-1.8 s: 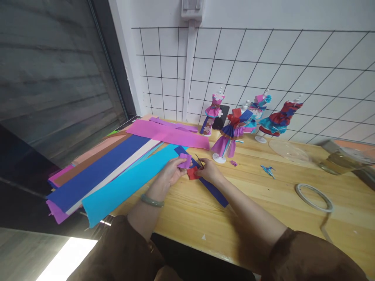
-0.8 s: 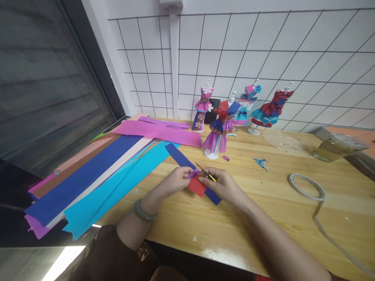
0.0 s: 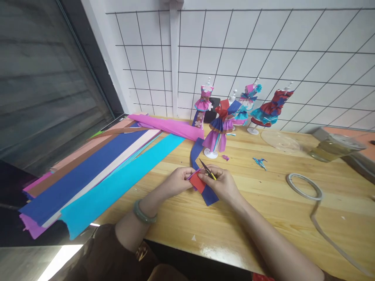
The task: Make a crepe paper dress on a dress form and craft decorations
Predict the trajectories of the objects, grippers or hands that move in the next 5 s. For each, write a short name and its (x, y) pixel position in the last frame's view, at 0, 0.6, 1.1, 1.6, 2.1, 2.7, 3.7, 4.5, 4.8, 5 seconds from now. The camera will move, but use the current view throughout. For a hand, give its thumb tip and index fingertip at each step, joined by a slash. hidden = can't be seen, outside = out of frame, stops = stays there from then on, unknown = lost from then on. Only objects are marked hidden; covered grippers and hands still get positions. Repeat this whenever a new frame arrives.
red crepe paper square: (197, 183) (199, 180) (199, 182) (197, 176) stops
left hand: (201, 184)/(200, 182) (200, 178)/(204, 171) (200, 179)/(200, 180) (197, 174)/(199, 174) (198, 175)/(199, 175) (199, 176)/(202, 172) stops
right hand: (200, 174)/(198, 175) (203, 173)/(201, 176) (201, 174)/(199, 175) (201, 175)/(201, 165) (201, 174)/(200, 164) (200, 178)/(199, 166) (201, 177)/(201, 164) (209, 172)/(204, 174) (213, 173)/(214, 186) (212, 175)/(211, 187)

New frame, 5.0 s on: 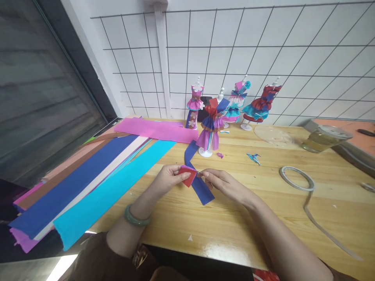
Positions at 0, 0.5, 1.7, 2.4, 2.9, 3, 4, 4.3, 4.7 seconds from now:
red crepe paper square: (189, 176) (191, 180) (191, 180) (192, 183) (192, 185) (192, 185) (193, 186) (194, 186) (192, 191)
left hand: (191, 175)/(194, 171) (193, 178)/(197, 174) (193, 179)/(197, 174) (195, 182)/(198, 179) (196, 183)/(199, 182) (197, 183)/(199, 182) (198, 185)/(198, 169) (196, 182)/(196, 169) (194, 179)/(195, 179)
right hand: (205, 174)/(205, 186) (203, 176)/(205, 188) (202, 177)/(199, 185) (199, 178)/(199, 187) (198, 178)/(199, 188) (197, 178)/(198, 188) (193, 181)/(193, 183) (195, 178)/(195, 181) (192, 184)/(194, 188)

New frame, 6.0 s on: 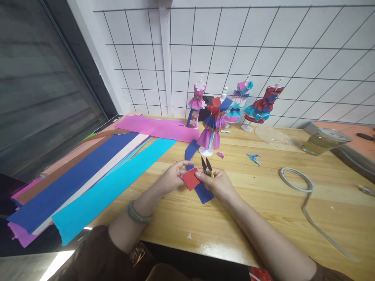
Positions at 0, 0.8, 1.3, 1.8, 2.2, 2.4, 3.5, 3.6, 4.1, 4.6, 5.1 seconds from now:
red crepe paper square: (191, 179) (190, 172) (190, 172) (191, 173) (193, 175) (193, 175) (191, 176) (191, 177) (192, 178) (192, 180) (183, 165)
yellow and black thread snips: (208, 167) (232, 154) (240, 152) (209, 168) (207, 169) (206, 169) (206, 169) (206, 169) (206, 169) (205, 170) (196, 170)
thin pink-red paper trimming: hidden (221, 159) (225, 161) (229, 164) stops
left hand: (195, 177)/(194, 164) (192, 170)/(193, 170) (192, 171)/(193, 171) (192, 172)/(194, 172) (194, 173)/(197, 171) (194, 172)/(196, 173) (198, 181)/(197, 174) (198, 180)/(198, 175) (198, 183)/(199, 177) (197, 180)/(199, 178) (187, 165)/(190, 161)
right hand: (196, 174)/(195, 173) (221, 157)/(217, 156) (236, 160)/(236, 153) (200, 170)/(197, 164) (196, 175)/(195, 177) (195, 175)/(197, 178) (196, 174)/(196, 179) (195, 174)/(197, 179) (196, 174)/(198, 178) (195, 175)/(197, 180) (200, 168)/(195, 178)

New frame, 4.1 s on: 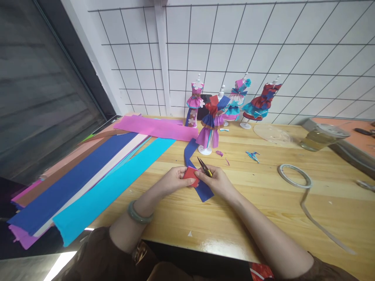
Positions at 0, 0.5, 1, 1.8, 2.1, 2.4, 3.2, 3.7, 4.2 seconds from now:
red crepe paper square: (192, 176) (191, 179) (182, 164) (181, 164) (183, 166) (183, 166) (187, 168) stops
yellow and black thread snips: (205, 168) (204, 169) (196, 169) stops
left hand: (197, 181)/(199, 175) (197, 179)/(198, 177) (187, 164)/(189, 160) (185, 163)/(187, 160) (187, 165)/(189, 161) (188, 166)/(189, 162) (190, 168)/(191, 163) (191, 169)/(190, 164) (190, 168)/(187, 164)

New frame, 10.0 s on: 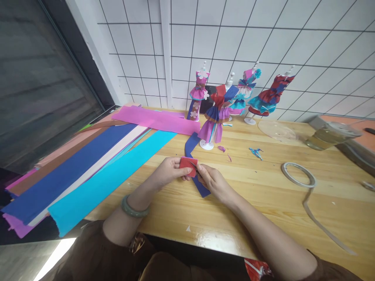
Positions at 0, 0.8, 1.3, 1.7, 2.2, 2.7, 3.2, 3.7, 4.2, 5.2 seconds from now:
left hand: (193, 169)/(196, 163) (193, 170)/(196, 164) (194, 170)/(197, 164) (194, 170)/(196, 164) (193, 172)/(197, 165) (193, 173)/(196, 169) (192, 172)/(193, 172) (191, 169)/(192, 170) stops

